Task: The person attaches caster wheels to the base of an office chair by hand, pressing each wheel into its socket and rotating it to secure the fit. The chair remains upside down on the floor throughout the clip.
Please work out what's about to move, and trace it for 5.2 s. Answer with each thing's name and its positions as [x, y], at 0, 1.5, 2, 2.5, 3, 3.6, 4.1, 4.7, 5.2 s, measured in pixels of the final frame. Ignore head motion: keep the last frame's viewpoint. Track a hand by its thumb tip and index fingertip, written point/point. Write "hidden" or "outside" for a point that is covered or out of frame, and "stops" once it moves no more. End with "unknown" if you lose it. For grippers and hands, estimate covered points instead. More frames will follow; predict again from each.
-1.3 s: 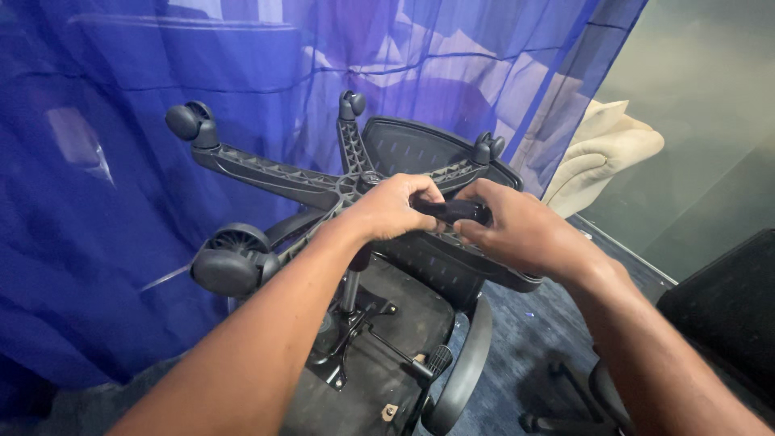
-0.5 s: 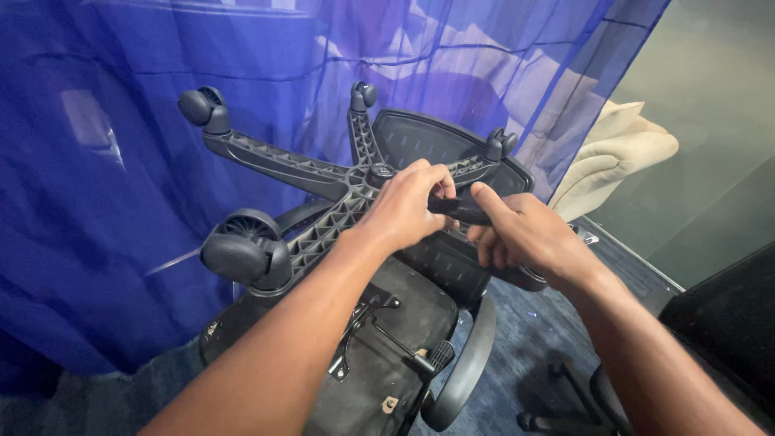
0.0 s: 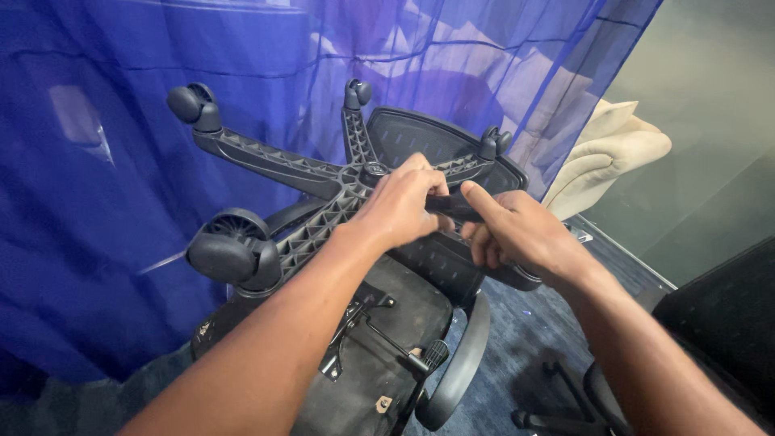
left hand: [444, 227]/[436, 195] [437, 222]/[429, 195] [440, 220]/[433, 187] [440, 211]/[427, 187] [440, 215]/[433, 194] [433, 221]/[428, 197] [432, 219]/[422, 191] [430, 220]/[422, 188] [415, 214]/[423, 194]
right hand: [469, 189]/[475, 236] [462, 191]/[465, 237] [465, 194]/[476, 218] [460, 199]/[463, 200] [452, 216]/[464, 198] [449, 221]/[464, 209] [467, 184]/[448, 226] [463, 190]/[455, 218] [460, 192]/[420, 228]

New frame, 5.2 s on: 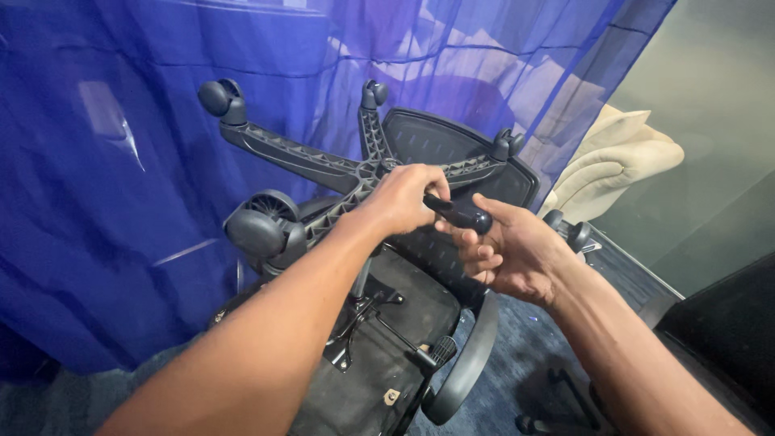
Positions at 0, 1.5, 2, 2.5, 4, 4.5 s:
left hand: [432, 213]/[440, 195] [432, 227]/[442, 204] [432, 221]/[442, 202] [422, 218]/[434, 203] [444, 224]/[448, 196] [441, 221]/[451, 205]
right hand: [478, 194]/[437, 226] [458, 207]/[469, 219] [477, 196]/[446, 221] [469, 212]/[447, 227] [459, 212]/[472, 243] [467, 212]/[480, 227]

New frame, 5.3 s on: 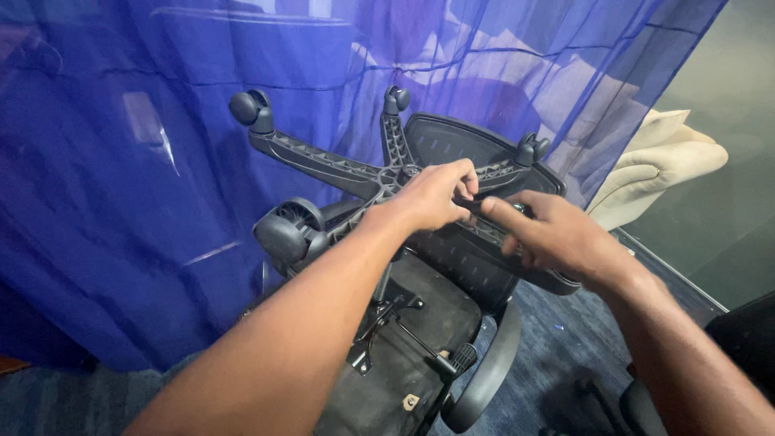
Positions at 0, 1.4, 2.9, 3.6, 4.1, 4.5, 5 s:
black-handled screwdriver: [481, 205] [479, 204] [478, 181] [487, 197] [492, 200] [486, 198] [474, 209]
left hand: [469, 217]/[469, 190] [459, 219]/[460, 187] [474, 204]/[461, 171] [466, 208]/[468, 182] [468, 211]/[471, 184] [464, 211]/[458, 181] [461, 224]/[465, 201]
right hand: [492, 206]/[505, 229] [499, 179]/[475, 235] [490, 161]/[493, 209] [503, 167]/[478, 216] [509, 180]/[484, 219] [483, 213]/[507, 208] [487, 219]/[505, 220]

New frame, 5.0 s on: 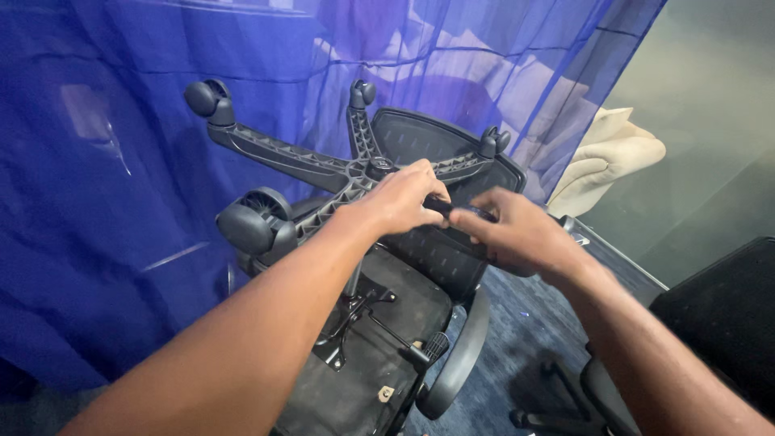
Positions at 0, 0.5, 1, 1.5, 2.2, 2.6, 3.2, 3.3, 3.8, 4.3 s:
black-handled screwdriver: [453, 210] [451, 214] [455, 208] [456, 198] [456, 205] [451, 194] [452, 177] stops
left hand: [440, 225]/[444, 202] [433, 221]/[438, 199] [440, 221]/[438, 198] [435, 212]/[435, 188] [430, 211]/[435, 190] [436, 211]/[441, 186] [439, 201]/[436, 177] [445, 207]/[436, 170] [450, 205]/[446, 172] [442, 198]/[454, 174]
right hand: [465, 218]/[482, 219] [472, 199]/[445, 239] [473, 182]/[450, 209] [470, 179]/[458, 222] [473, 185]/[446, 208] [464, 189]/[467, 211] [463, 174]/[475, 185] [463, 159]/[481, 201] [459, 175]/[480, 200] [458, 177]/[473, 194]

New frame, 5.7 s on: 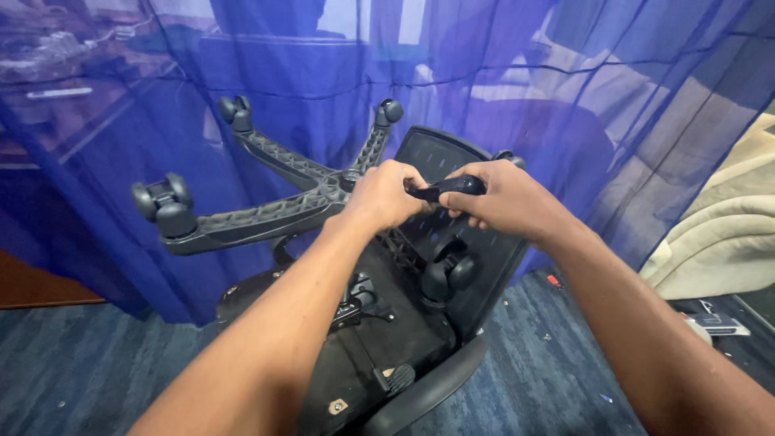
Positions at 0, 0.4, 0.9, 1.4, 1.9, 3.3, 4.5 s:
black-handled screwdriver: [448, 188] [458, 169] [456, 177] [456, 183] [448, 187] [441, 139] [434, 147]
left hand: [429, 212]/[421, 192] [437, 195]/[422, 176] [427, 193]/[430, 174] [441, 206]/[431, 190] [432, 208]/[418, 200] [434, 156]/[417, 143] [422, 166]/[413, 150]
right hand: [444, 200]/[443, 196] [456, 175]/[456, 171] [460, 189]/[455, 173] [469, 187]/[459, 185] [463, 194]/[453, 187] [452, 114]/[459, 150] [439, 127]/[445, 158]

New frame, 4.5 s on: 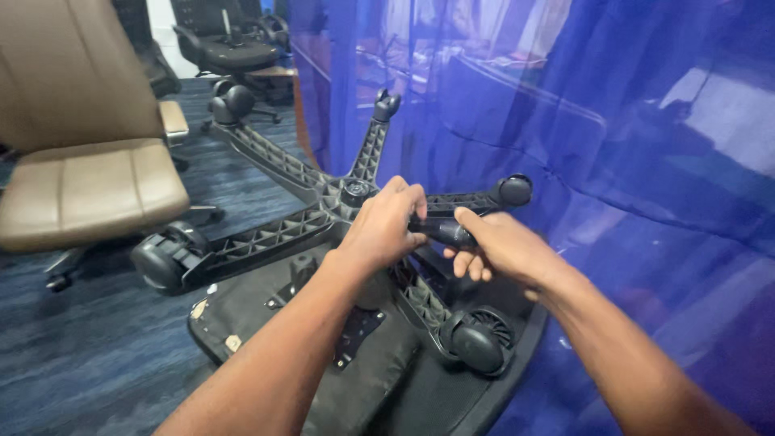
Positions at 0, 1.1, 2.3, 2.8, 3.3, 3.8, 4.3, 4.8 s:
black-handled screwdriver: [444, 230] [451, 228] [460, 230] [460, 231] [458, 228] [453, 224] [458, 222] [446, 233]
left hand: [420, 241]/[415, 212] [429, 236]/[420, 208] [432, 240]/[428, 211] [440, 245]/[440, 217] [430, 237]/[436, 206] [435, 236]/[431, 209] [430, 237]/[432, 219] [424, 247]/[422, 227]
right hand: [456, 209]/[446, 254] [460, 212]/[448, 242] [473, 209]/[452, 244] [471, 215]/[457, 237] [475, 211]/[465, 253] [477, 210]/[465, 232] [463, 230]/[469, 248] [455, 249]/[458, 242]

